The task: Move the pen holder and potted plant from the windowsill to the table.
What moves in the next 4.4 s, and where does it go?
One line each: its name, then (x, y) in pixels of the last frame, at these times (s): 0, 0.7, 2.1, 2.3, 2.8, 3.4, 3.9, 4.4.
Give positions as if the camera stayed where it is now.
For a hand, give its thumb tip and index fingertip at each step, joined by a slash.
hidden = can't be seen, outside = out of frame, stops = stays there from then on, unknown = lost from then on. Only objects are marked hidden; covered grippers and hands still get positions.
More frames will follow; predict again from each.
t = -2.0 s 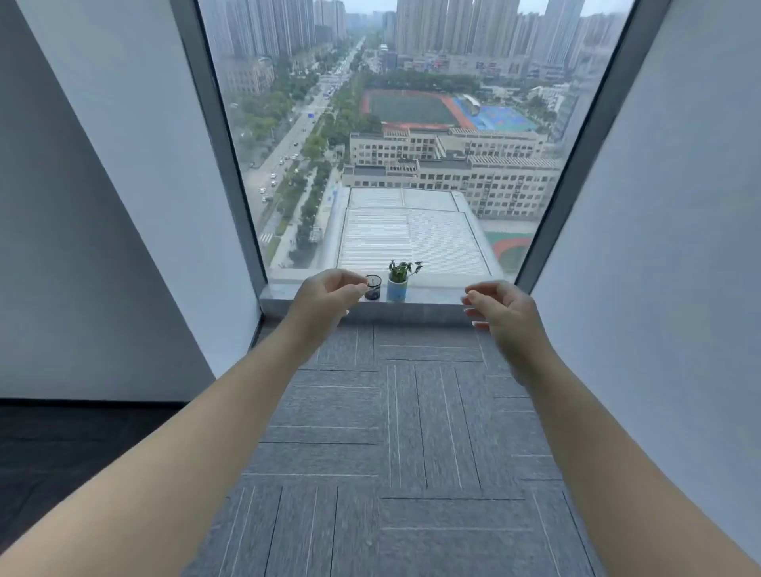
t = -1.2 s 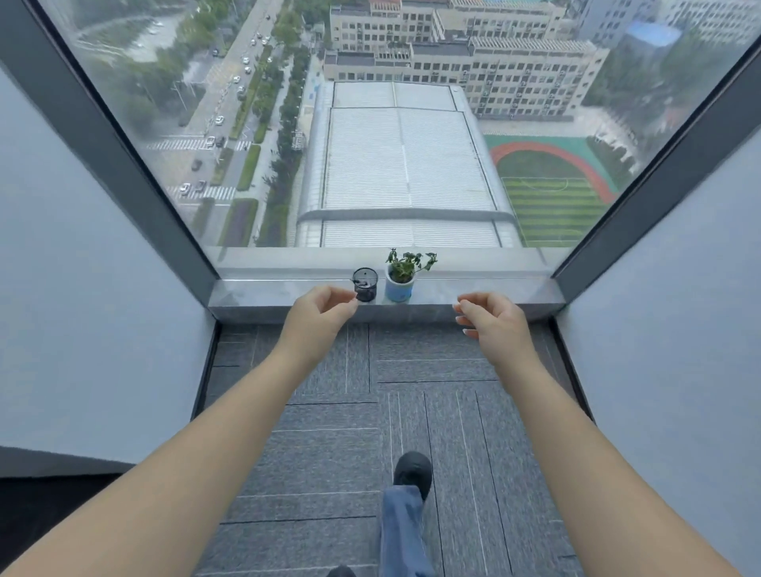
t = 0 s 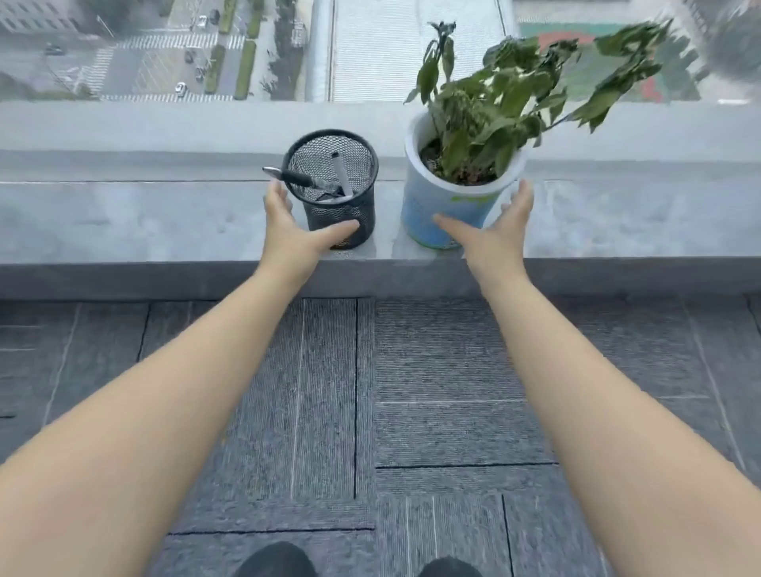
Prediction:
left hand: (356, 225)/(292, 181) (363, 221)/(320, 186) unknown
right hand: (432, 211)/(519, 179) (415, 220)/(482, 174) unknown

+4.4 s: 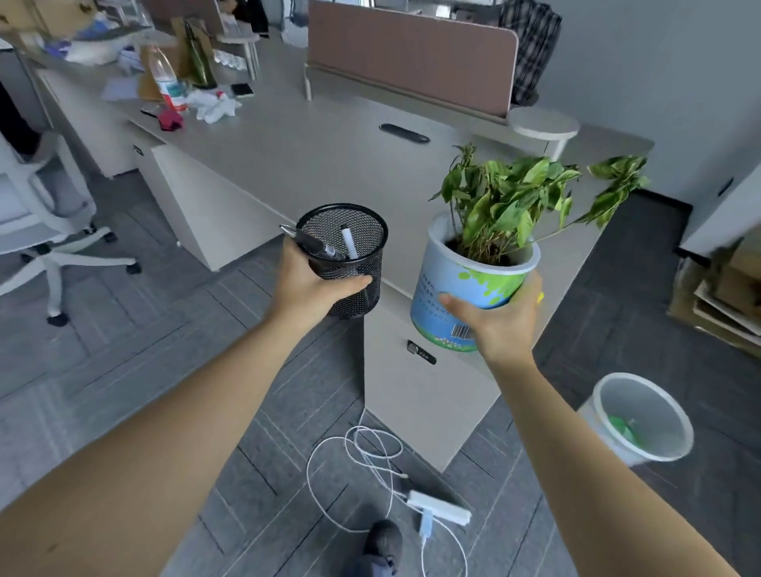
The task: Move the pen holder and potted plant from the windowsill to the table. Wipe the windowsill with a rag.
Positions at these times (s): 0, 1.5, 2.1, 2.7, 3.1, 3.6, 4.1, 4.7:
black mesh pen holder: (344, 259) (377, 209) (377, 209) hidden hidden hidden hidden hidden
potted plant in blue pot: (474, 271) (434, 215) (434, 215) (434, 215) hidden hidden hidden hidden
yellow rag: (541, 296) (541, 296) (488, 280) (673, 366) outside hidden hidden hidden
left hand: (367, 280)/(330, 239) (381, 247)/(367, 237) (482, 277)/(476, 280) (658, 320)/(640, 326) outside unknown
right hand: (436, 298)/(499, 257) (442, 237)/(465, 234) (515, 304)/(519, 306) (750, 406)/(756, 405) unknown

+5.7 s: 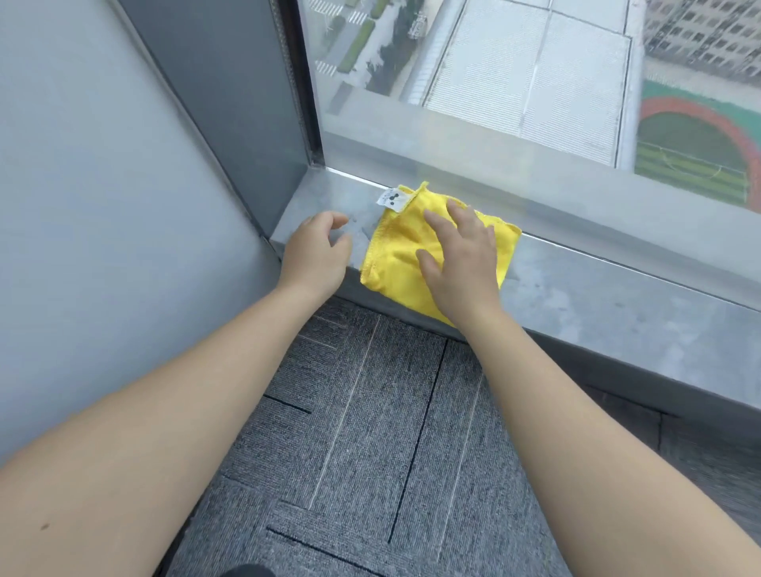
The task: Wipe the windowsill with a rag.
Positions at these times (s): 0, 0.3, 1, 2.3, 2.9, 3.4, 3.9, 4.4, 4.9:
yellow rag: (438, 255) (446, 248) (437, 251) (343, 219) (436, 246) (386, 252) (483, 261) (422, 265) (506, 288)
left hand: (343, 231)/(344, 214) (313, 231)/(322, 219) (292, 246)/(294, 233) (244, 233)/(269, 226) (280, 215)/(302, 218) (282, 198)/(306, 203) (319, 207)/(337, 206) (323, 195)/(341, 199) (345, 200)/(369, 209)
right hand: (419, 249)/(428, 206) (391, 246)/(424, 206) (383, 247)/(419, 206) (304, 229)/(292, 196) (382, 236)/(417, 205) (353, 255)/(341, 216) (432, 240)/(472, 218) (384, 266)/(378, 230) (456, 259)/(500, 239)

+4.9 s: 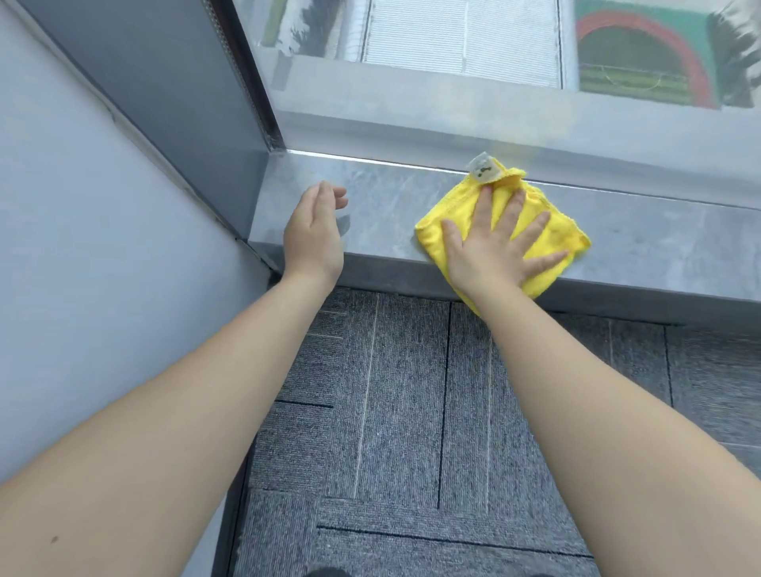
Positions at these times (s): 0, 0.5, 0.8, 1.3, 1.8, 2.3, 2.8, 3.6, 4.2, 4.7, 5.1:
yellow rag: (503, 238) (458, 232) (553, 237) (499, 235) (547, 237) (542, 266) (556, 230) (614, 234) (693, 253) (651, 255) (760, 266)
left hand: (320, 181)/(346, 186) (332, 174)/(359, 183) (370, 181)/(394, 187) (395, 180)/(410, 185) (380, 177)/(399, 178) (399, 214)/(406, 214) (430, 208)/(448, 220) (515, 250)/(510, 216) (542, 260)/(518, 233) (591, 239)/(556, 215) (614, 246)/(589, 219)
right hand: (447, 219)/(486, 188) (414, 236)/(415, 190) (497, 231)/(535, 194) (458, 233)/(466, 189) (489, 215)/(543, 191) (505, 282)/(499, 235) (503, 219)/(532, 181) (559, 208)/(612, 185) (635, 240)/(674, 211) (612, 250)/(612, 206) (699, 250)/(741, 221)

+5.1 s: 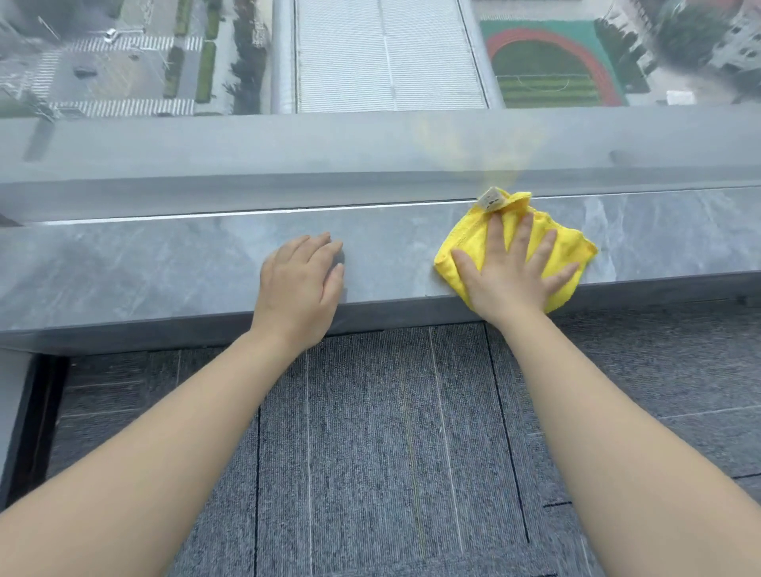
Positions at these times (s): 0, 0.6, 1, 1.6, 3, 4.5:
yellow rag: (515, 253) (439, 274) (543, 263) (522, 258) (665, 245) (639, 238)
left hand: (337, 266)/(337, 239) (358, 247)/(347, 231) (376, 258)/(375, 238) (437, 243)/(417, 223) (536, 236)/(502, 217) (589, 238)/(540, 219)
right hand: (456, 248)/(495, 213) (411, 291)/(398, 277) (487, 262)/(525, 230) (492, 269)/(461, 229) (611, 250)/(636, 213) (593, 230)/(611, 192)

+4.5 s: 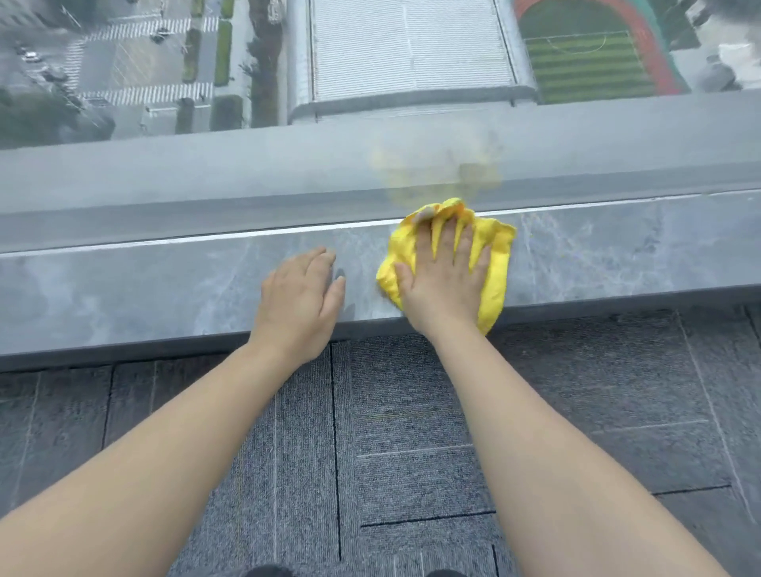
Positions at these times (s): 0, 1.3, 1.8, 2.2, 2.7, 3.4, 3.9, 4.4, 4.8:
yellow rag: (448, 265) (564, 277) (601, 245) (581, 265) (668, 241) (739, 256) (722, 230) outside outside
left hand: (340, 279)/(330, 251) (461, 260)/(446, 236) (481, 266)/(459, 244) (510, 259)/(479, 234) (542, 259)/(519, 236) (645, 245)/(593, 218) (636, 246)/(587, 222) (725, 241)/(673, 222) (724, 238)/(672, 222)
right hand: (397, 259)/(425, 216) (532, 294)/(506, 248) (546, 220)/(599, 203) (539, 280)/(525, 235) (613, 226)/(652, 199) (690, 259)/(690, 220) (670, 208)/(720, 189) outside (751, 196)/outside

